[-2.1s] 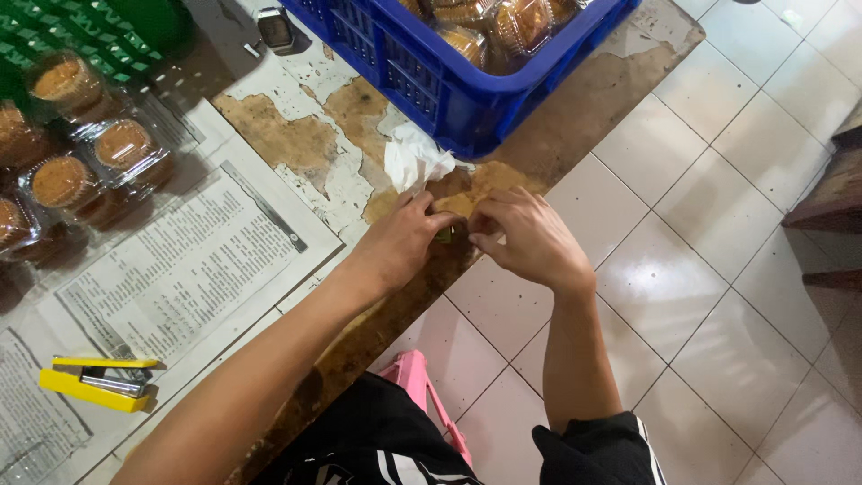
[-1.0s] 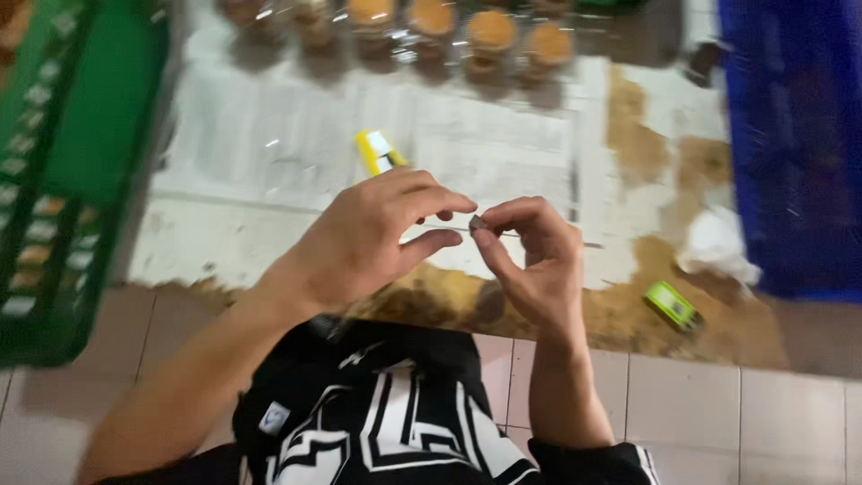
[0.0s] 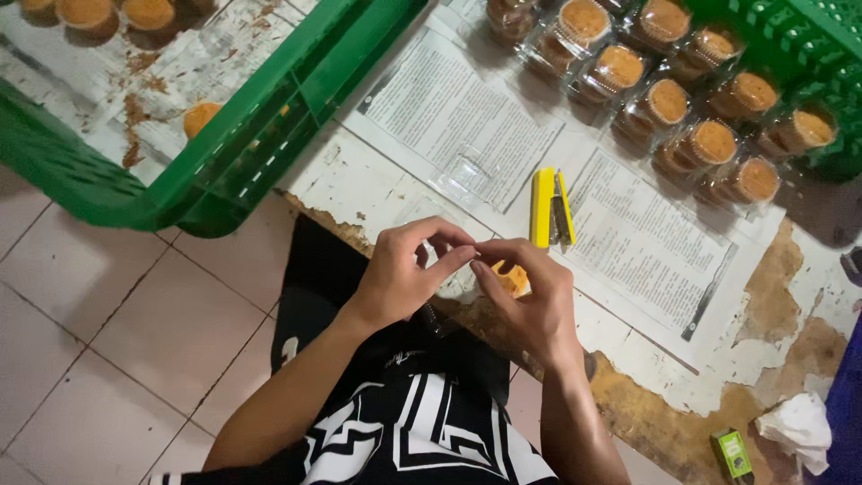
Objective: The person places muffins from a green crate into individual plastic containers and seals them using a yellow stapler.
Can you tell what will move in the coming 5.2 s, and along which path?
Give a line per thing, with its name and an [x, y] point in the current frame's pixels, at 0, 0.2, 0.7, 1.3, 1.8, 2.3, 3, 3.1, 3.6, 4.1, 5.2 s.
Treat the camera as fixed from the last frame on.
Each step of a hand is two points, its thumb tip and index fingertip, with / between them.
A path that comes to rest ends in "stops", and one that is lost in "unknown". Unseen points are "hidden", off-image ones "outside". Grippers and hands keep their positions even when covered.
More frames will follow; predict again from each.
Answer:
yellow stapler: [550, 207] [550, 207] [550, 207] [550, 207] [550, 207] [550, 207] [570, 220] [578, 211] [559, 198] [527, 231] [512, 245]
strip of metal staples: [477, 252] [467, 238] [463, 285] [523, 289] [560, 300] [567, 298] [588, 294] [591, 294] [585, 281] [579, 271] [572, 275]
left hand: [475, 249]/[470, 245] [467, 236]/[464, 232] [437, 245]/[421, 214] [443, 278]/[446, 268] [446, 218]/[448, 202] [519, 219]/[554, 213] [553, 222]/[570, 209] [564, 218]/[580, 206] [572, 218]/[569, 211] [540, 253]/[528, 241] [514, 231]/[518, 226]
right hand: [475, 264]/[476, 249] [468, 251]/[473, 239] [460, 295]/[470, 289] [519, 296]/[528, 295] [557, 304]/[564, 300] [569, 300]/[573, 299] [588, 298]/[593, 299] [591, 297]/[596, 298] [584, 283]/[589, 282] [584, 273]/[590, 271] [584, 282]/[593, 281]

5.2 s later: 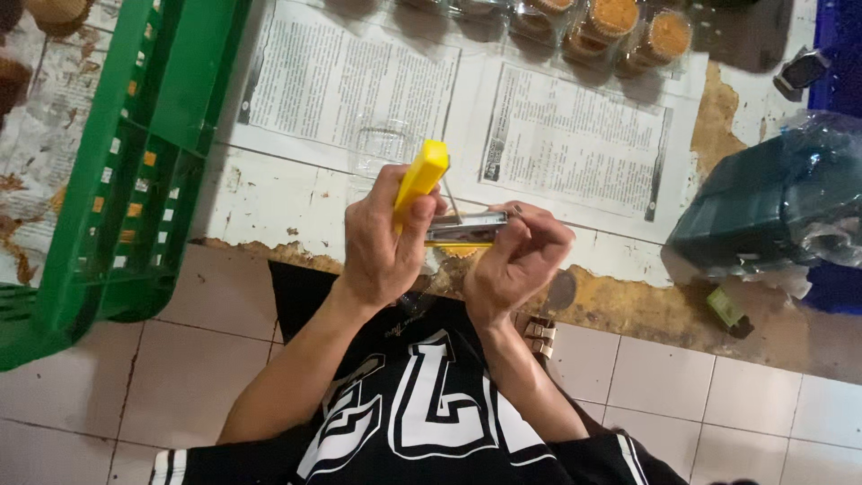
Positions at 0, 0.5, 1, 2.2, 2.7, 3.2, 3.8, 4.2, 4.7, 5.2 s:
yellow stapler: [438, 209] [360, 207] [356, 189] [340, 214] [349, 210] [351, 219] [427, 275] [441, 277] [477, 253] [595, 269]
strip of metal staples: [506, 216] [480, 248] [447, 280] [426, 266] hidden hidden hidden hidden hidden hidden
left hand: [424, 201]/[435, 189] [282, 199]/[342, 156] [282, 149]/[342, 136] [276, 210]/[346, 181] [277, 178]/[332, 162] [270, 203]/[328, 174] [417, 294]/[435, 253] [443, 295]/[457, 251] [480, 300]/[440, 208] [379, 241]/[337, 186]
right hand: [520, 218]/[529, 213] [485, 257]/[496, 255] [451, 288]/[459, 288] [435, 272]/[441, 273] [424, 292]/[441, 266] [429, 292]/[450, 260] [447, 290]/[500, 232] [458, 293]/[502, 217] [510, 248]/[492, 217] [643, 241]/[572, 212]

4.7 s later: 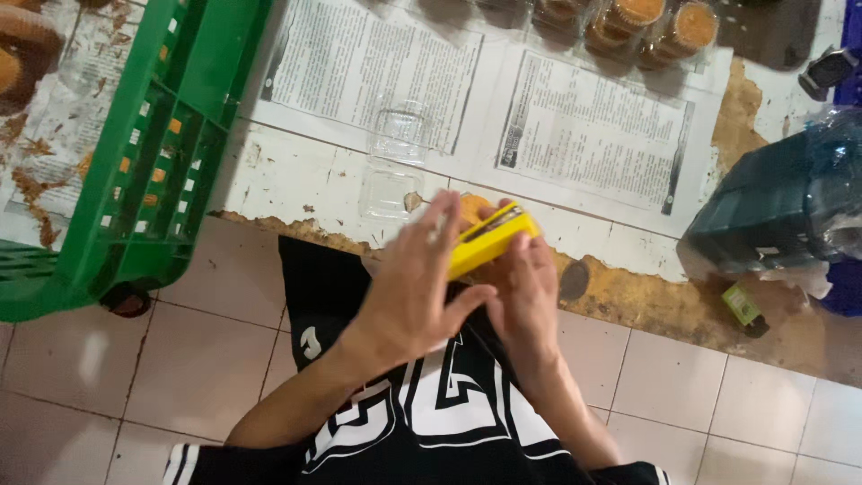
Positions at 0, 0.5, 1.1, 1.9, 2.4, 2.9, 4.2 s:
yellow stapler: [490, 238] [609, 260] [595, 237] [532, 213] [557, 231] [567, 253] [534, 224]
muffin in clear plastic container: [473, 209] [473, 209] [473, 209] [468, 224] [474, 235] [471, 253] [438, 250]
left hand: [492, 283]/[457, 188] [394, 221]/[355, 164] [362, 220]/[378, 202] [478, 225]/[471, 174] [488, 221]/[478, 173] [498, 258]/[497, 218] [467, 252]/[462, 218]
right hand: [524, 233]/[506, 204] [659, 233]/[587, 202] [558, 238]/[589, 211] [503, 216]/[514, 191] [509, 226]/[535, 198] [507, 250]/[538, 218] [518, 251]/[550, 191]

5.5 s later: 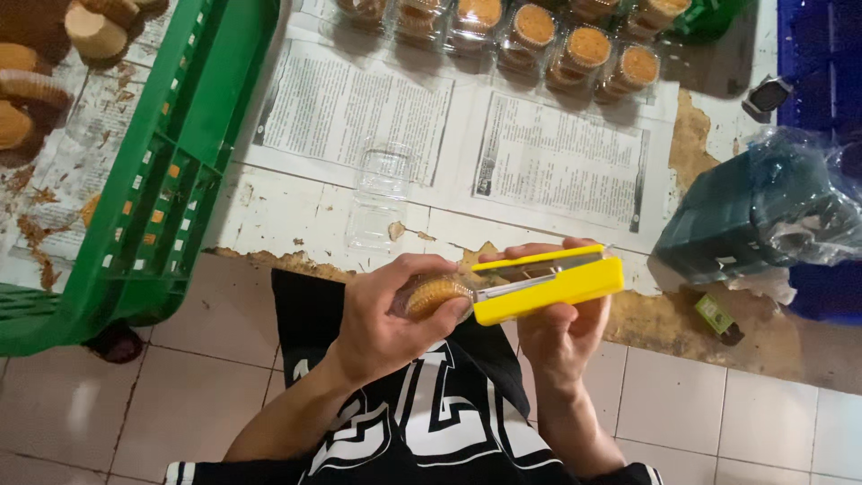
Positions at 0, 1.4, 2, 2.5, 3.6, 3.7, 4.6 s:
yellow stapler: [545, 283] [543, 250] [572, 276] [533, 292] [544, 246] [566, 254] [537, 275]
muffin in clear plastic container: [438, 295] [456, 277] [450, 286] [449, 293] [440, 294] [441, 296] [453, 302]
left hand: [466, 304]/[456, 268] [490, 292]/[472, 248] [485, 298]/[470, 257] [482, 294]/[473, 263] [471, 298]/[460, 270] [477, 300]/[463, 273] [493, 317]/[476, 271]
right hand: [577, 322]/[573, 243] [585, 256]/[553, 220] [540, 278]/[550, 250] [482, 292]/[490, 284] [580, 220]/[542, 220] [616, 242]/[559, 224] [574, 279]/[531, 248]

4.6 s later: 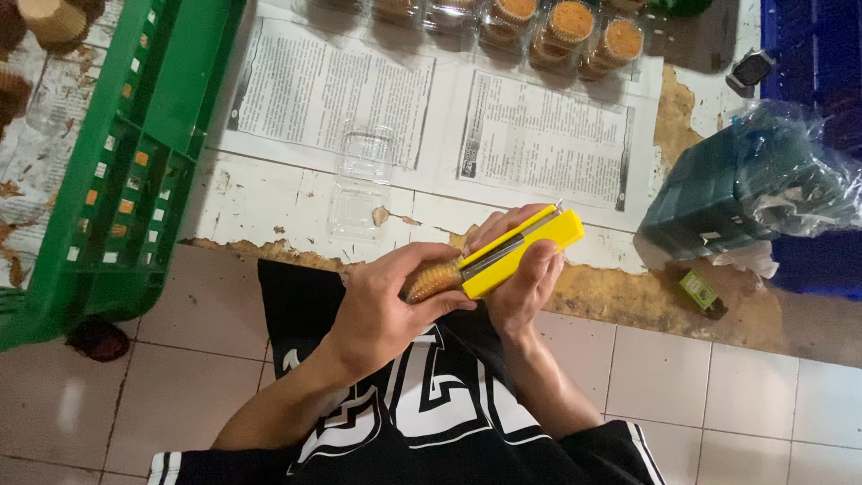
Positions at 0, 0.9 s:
yellow stapler: [520, 251] [533, 194]
right hand: [557, 253]/[514, 223] [510, 192]/[524, 177]

